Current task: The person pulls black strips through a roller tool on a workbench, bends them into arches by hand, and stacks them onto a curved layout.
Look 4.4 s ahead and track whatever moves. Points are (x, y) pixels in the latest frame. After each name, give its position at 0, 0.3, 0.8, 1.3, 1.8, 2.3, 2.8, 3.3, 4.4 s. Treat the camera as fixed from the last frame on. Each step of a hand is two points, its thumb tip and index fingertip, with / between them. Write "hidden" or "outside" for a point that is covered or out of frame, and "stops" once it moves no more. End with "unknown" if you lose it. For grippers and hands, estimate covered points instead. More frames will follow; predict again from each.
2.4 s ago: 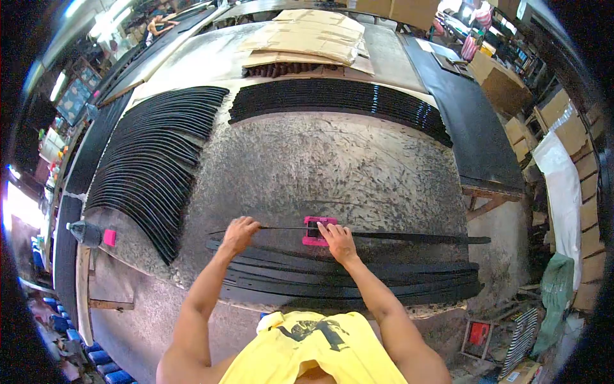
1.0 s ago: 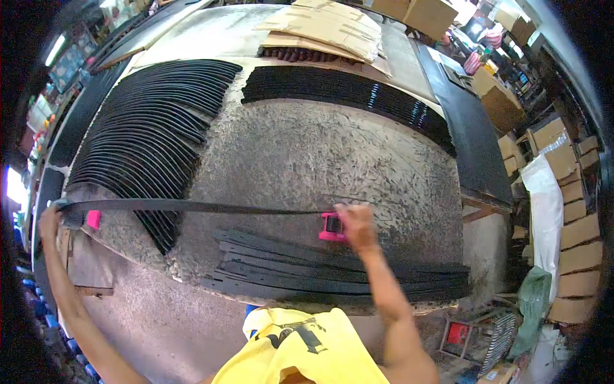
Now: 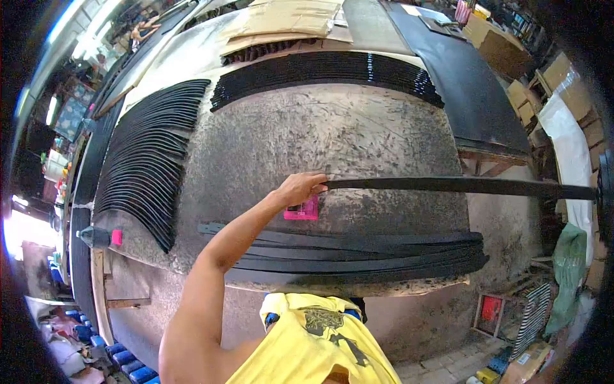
long black strip: (475, 185) (453, 198) (366, 204) (304, 205) (220, 209) (157, 208) (310, 128) (331, 128) (342, 146)
left hand: (325, 190)/(324, 182) (308, 200)/(308, 193) (245, 208)/(244, 204) (184, 218)/(184, 215) (122, 223)/(123, 222) (70, 216)/(70, 218) (190, 170)/(193, 165) (225, 161)/(230, 168) (290, 143)/(287, 139)

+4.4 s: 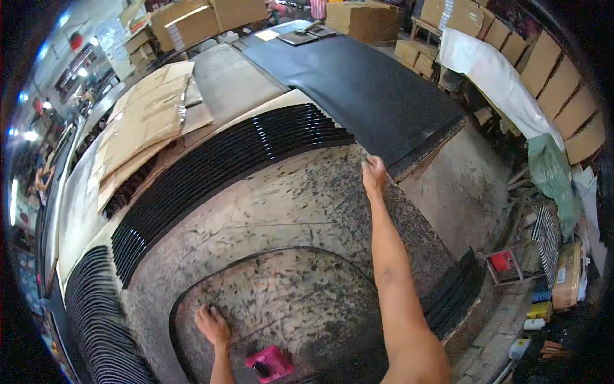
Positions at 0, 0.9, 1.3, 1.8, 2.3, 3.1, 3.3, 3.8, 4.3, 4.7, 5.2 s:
long black strip: (269, 251) (269, 251) (269, 251) (269, 251) (224, 208) (235, 187) stops
left hand: (212, 309)/(206, 306) (211, 309)/(205, 306) (212, 309)/(204, 306) (214, 309)/(208, 299) (207, 248)/(198, 235) (207, 234)/(198, 221) stops
right hand: (363, 161)/(368, 157) (351, 148)/(363, 140) (345, 153)/(363, 142) (265, 308)/(262, 285) (255, 222)/(256, 202) (306, 175)/(314, 162) (320, 170)/(328, 156) (357, 154)/(371, 142) (347, 162)/(363, 148) (294, 188)/(295, 172) (325, 167)/(331, 153)

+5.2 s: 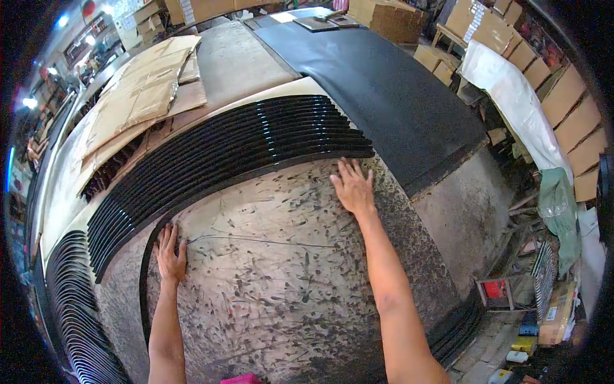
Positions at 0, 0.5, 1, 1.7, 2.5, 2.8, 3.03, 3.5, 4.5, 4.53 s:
long black strip: (225, 186) (191, 200) (164, 217) (156, 222) (191, 200) (189, 194) stops
left hand: (183, 242)/(175, 225) (176, 290)/(159, 281) (143, 275)/(131, 265) (115, 287)/(106, 280) (121, 302)/(111, 294) (132, 322)/(122, 315) (153, 349)/(140, 341) outside outside outside
right hand: (333, 176)/(342, 160) (240, 238)/(237, 215) (164, 251)/(163, 230) (163, 252)/(162, 230) (248, 199)/(258, 179) (273, 195)/(286, 177) (284, 237)/(300, 213) outside/(322, 371) outside outside

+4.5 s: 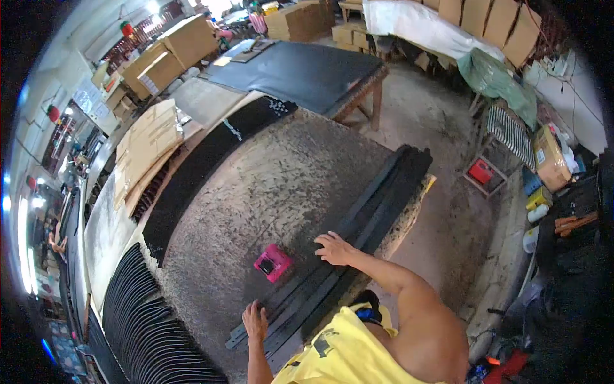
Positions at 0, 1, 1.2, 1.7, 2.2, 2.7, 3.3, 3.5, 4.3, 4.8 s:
long black strip: (329, 246) (319, 239) (338, 215) (323, 200) (317, 199) (315, 214) (304, 217) (295, 230) (207, 344) (187, 373)
left hand: (264, 311)/(259, 305) (235, 330)/(230, 341) (246, 315)/(244, 325) (268, 263)/(268, 264) (263, 259)/(261, 256) (261, 273)/(261, 272) (260, 275)/(258, 268) (246, 292)/(245, 286) outside outside
right hand: (323, 258)/(317, 252) (387, 148)/(373, 139) (417, 97)/(395, 82) (376, 128)/(365, 115) (274, 251)/(263, 249) (277, 261)/(264, 258) (276, 261)/(262, 260) (276, 260)/(261, 260) (277, 259)/(259, 261) (251, 286)/(236, 289)

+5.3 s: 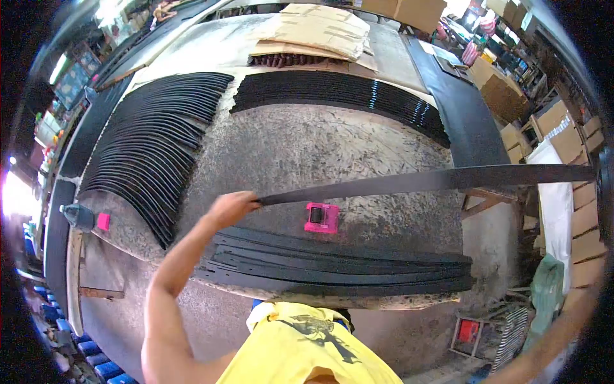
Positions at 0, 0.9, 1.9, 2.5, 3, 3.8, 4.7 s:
long black strip: (441, 179) (471, 225) (340, 218) (218, 207) (155, 204) (362, 148) (349, 143)
left hand: (254, 207)/(250, 203) (348, 213)/(346, 207) (210, 216)/(210, 214) (121, 210)/(122, 207) (61, 204)/(60, 201) (254, 162)/(257, 168) (285, 159)/(281, 151)
right hand: (595, 222)/(598, 207) (580, 259)/(583, 243) (455, 229)/(453, 217) (357, 222)/(351, 211) (284, 220)/(274, 210) (415, 217)/(413, 212) (382, 175)/(389, 169)

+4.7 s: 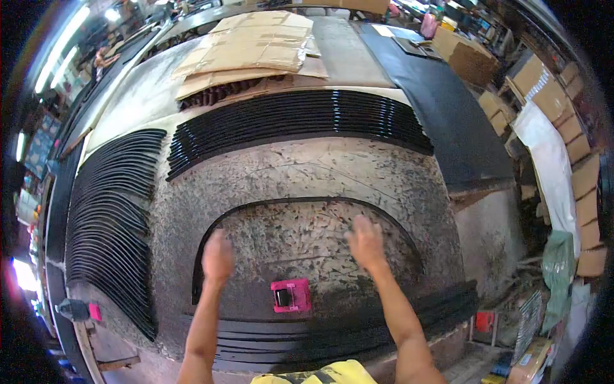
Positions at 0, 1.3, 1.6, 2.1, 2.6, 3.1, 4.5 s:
long black strip: (302, 199) (324, 140) (338, 138) (346, 140) (351, 140) (348, 140) (272, 142)
left hand: (227, 244)/(221, 233) (289, 166)/(284, 151) (289, 166)/(285, 151) (289, 167)/(285, 151) (291, 166)/(286, 151) (291, 166)/(287, 151) (219, 178)/(209, 167)
right hand: (353, 233)/(360, 220) (372, 160)/(382, 152) (390, 158)/(399, 153) (421, 161)/(431, 159) (433, 164)/(447, 161) (430, 161)/(445, 160) (269, 166)/(272, 150)

